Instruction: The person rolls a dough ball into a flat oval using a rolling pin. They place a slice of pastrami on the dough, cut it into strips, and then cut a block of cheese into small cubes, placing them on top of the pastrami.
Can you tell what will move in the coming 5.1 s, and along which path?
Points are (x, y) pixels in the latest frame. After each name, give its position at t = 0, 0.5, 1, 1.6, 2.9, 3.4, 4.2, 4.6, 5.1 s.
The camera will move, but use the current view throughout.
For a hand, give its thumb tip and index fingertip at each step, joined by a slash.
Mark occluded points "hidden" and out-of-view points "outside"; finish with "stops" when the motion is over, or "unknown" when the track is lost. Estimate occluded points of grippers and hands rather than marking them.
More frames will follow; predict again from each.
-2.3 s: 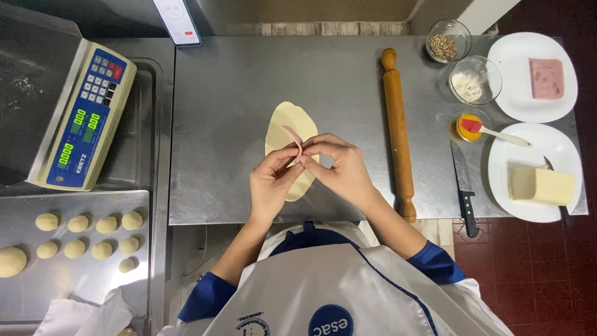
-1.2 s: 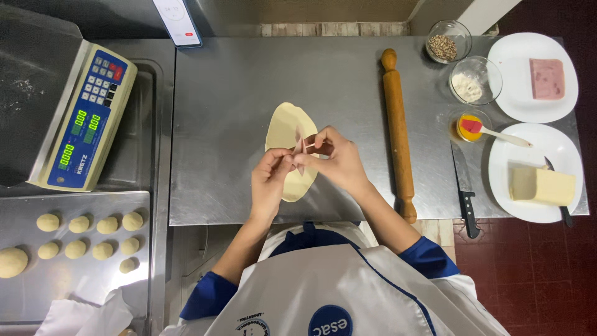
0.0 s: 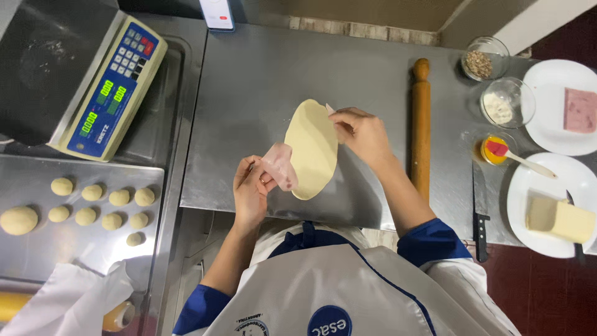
pink pastrami half-slice: (331, 112) (307, 129) (302, 134) (310, 139) (314, 129) stops
pink pastrami half-slice: (280, 166) (269, 175) (266, 174) (265, 178) (311, 167) (310, 168) (310, 167) (312, 169) (314, 170)
left hand: (254, 161)/(259, 163) (245, 172)/(249, 171) (242, 170)/(247, 169) (245, 176)/(250, 175) (302, 157)/(298, 151) (300, 154)/(302, 146) (301, 154)/(305, 142) (309, 153)/(312, 143) (311, 152)/(308, 143)
right hand: (336, 124)/(331, 119) (325, 132)/(326, 124) (309, 139)/(305, 140) (322, 119)/(310, 123) (316, 181)/(319, 175) (314, 174)/(322, 169) (319, 176)/(329, 170) (396, 179)/(398, 170) (529, 218)/(539, 216)

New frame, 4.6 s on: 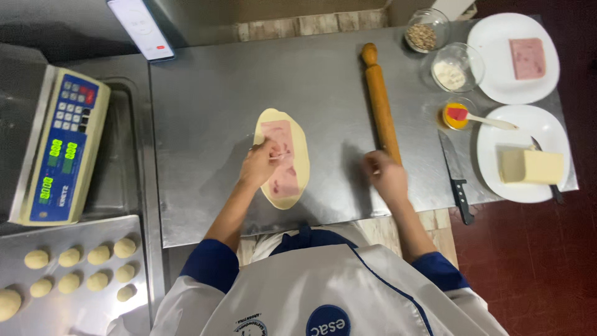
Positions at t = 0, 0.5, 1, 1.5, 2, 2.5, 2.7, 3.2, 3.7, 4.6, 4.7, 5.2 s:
small black-handled knife: (547, 170) (547, 170) (545, 172) outside (329, 160) (299, 161) (297, 160) (304, 158) (324, 156) (312, 160) (311, 159) (306, 159)
right hand: (366, 167)/(367, 158) (498, 173)/(507, 169) (547, 189)/(562, 180) outside (346, 163)/(337, 160) (308, 165)/(298, 162) (306, 165)/(296, 163) (317, 160)/(306, 159) (334, 158)/(323, 157) (325, 161)/(314, 158) (322, 162)/(312, 161) (316, 162)/(307, 162)

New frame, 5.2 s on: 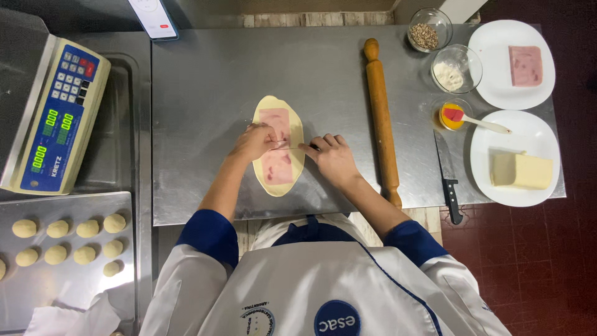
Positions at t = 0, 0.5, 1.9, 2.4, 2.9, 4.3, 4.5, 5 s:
small pastrami strip: hidden hidden (269, 142) (277, 136) (380, 152) (493, 76) stops
small black-handled knife: (303, 147) (306, 146) (293, 148) (341, 141) (422, 134) outside outside (544, 198)
left hand: (275, 146)/(275, 143) (273, 145)/(273, 143) (268, 139)/(266, 133) (282, 137)/(284, 129) (383, 157)/(385, 146) (431, 160)/(431, 157) (433, 169)/(436, 166) (451, 202)/(457, 196)
right hand: (312, 151)/(304, 150) (316, 149)/(307, 148) (303, 152)/(293, 149) (324, 147)/(325, 142) (392, 149)/(397, 140) outside outside (542, 206)/(541, 205)

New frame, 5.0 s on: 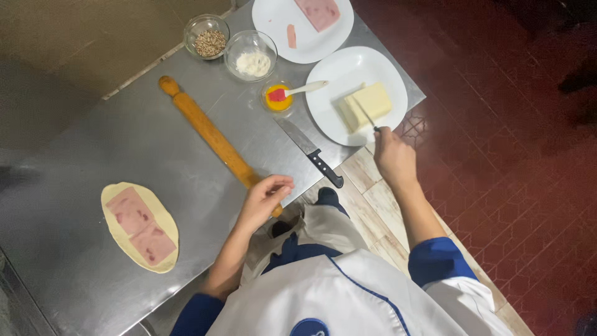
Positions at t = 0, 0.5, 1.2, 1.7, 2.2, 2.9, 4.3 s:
small black-handled knife: (375, 127) (371, 124) (366, 127) (361, 130) (359, 132) (357, 133) (361, 140)
square slice of cheese: hidden hidden hidden hidden (353, 113) (341, 114) (329, 119)
left hand: (289, 188)/(293, 179) (348, 129)/(337, 112) (373, 117)/(350, 96) (372, 118)/(350, 96) (367, 123)/(347, 103) (352, 114)/(341, 110) (334, 117)/(321, 111)
right hand: (376, 135)/(379, 133) (374, 135)/(377, 130) (369, 137)/(374, 141) (369, 143)/(370, 143) (366, 148)/(367, 145) (363, 149)/(364, 145) (361, 150)/(362, 158)

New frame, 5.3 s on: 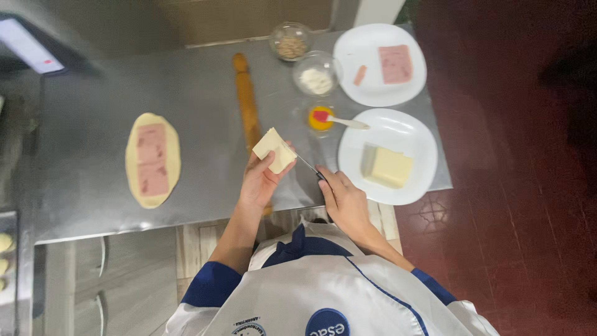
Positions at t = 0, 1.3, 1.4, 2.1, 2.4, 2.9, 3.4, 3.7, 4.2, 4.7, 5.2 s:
small black-handled knife: (317, 173) (120, 179) (123, 174) (131, 161) (132, 160) (123, 164) (118, 160) (111, 147) (119, 127) (138, 100) (132, 111)
square slice of cheese: (274, 151) (91, 183) (90, 175) (88, 155) (77, 154) (77, 159) (84, 153) (74, 153) (106, 166) (84, 163) (86, 171)
thin strip of cheese: hidden hidden hidden hidden hidden (78, 146) (89, 144) (85, 153) (96, 148) (110, 129) (124, 124)
left hand: (274, 149)/(272, 138) (71, 180)/(84, 168) (69, 176)/(80, 166) (75, 151)/(82, 146) (67, 149)/(71, 141) (76, 154)/(77, 146) (82, 148)/(83, 142) (70, 150)/(74, 142) (107, 159)/(111, 152) (81, 159)/(84, 145) (83, 166)/(87, 153)
right hand: (322, 182)/(317, 168) (129, 189)/(128, 177) (128, 184)/(130, 173) (133, 171)/(146, 165) (134, 172)/(148, 167) (122, 173)/(140, 166) (123, 153)/(135, 172) (105, 139)/(123, 158) (113, 157)/(127, 150) (122, 127)/(140, 122) (142, 127)/(142, 121)

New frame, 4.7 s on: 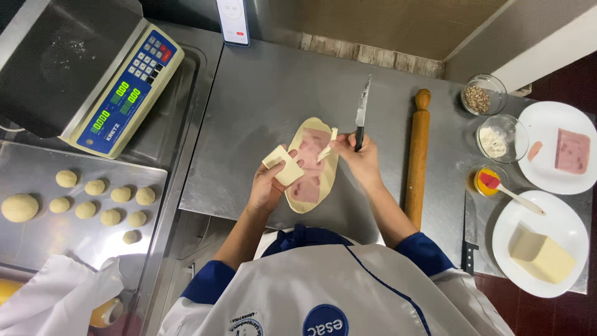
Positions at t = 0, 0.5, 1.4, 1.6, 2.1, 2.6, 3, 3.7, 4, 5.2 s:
small black-handled knife: (360, 125) (323, 121) (329, 166) (327, 168) (316, 163) (311, 161) (310, 158) (318, 168) (315, 163) (322, 164)
square slice of cheese: (283, 165) (278, 172) (285, 177) (284, 179) (276, 179) (273, 179) stops
thin strip of cheese: (328, 146) (317, 133) (315, 140) stops
left hand: (285, 163)/(285, 146) (281, 168)/(279, 153) (288, 170)/(289, 158) (287, 173)/(289, 160) (279, 173)/(281, 161) (274, 174)/(279, 160) stops
right hand: (331, 143)/(352, 146) (323, 138)/(331, 135) (333, 179)/(332, 156) (327, 181)/(327, 158) (314, 176)/(316, 159) (308, 179)/(311, 155) (311, 168)/(309, 154) (325, 193)/(322, 165) (316, 177)/(316, 158) (325, 179)/(324, 162)

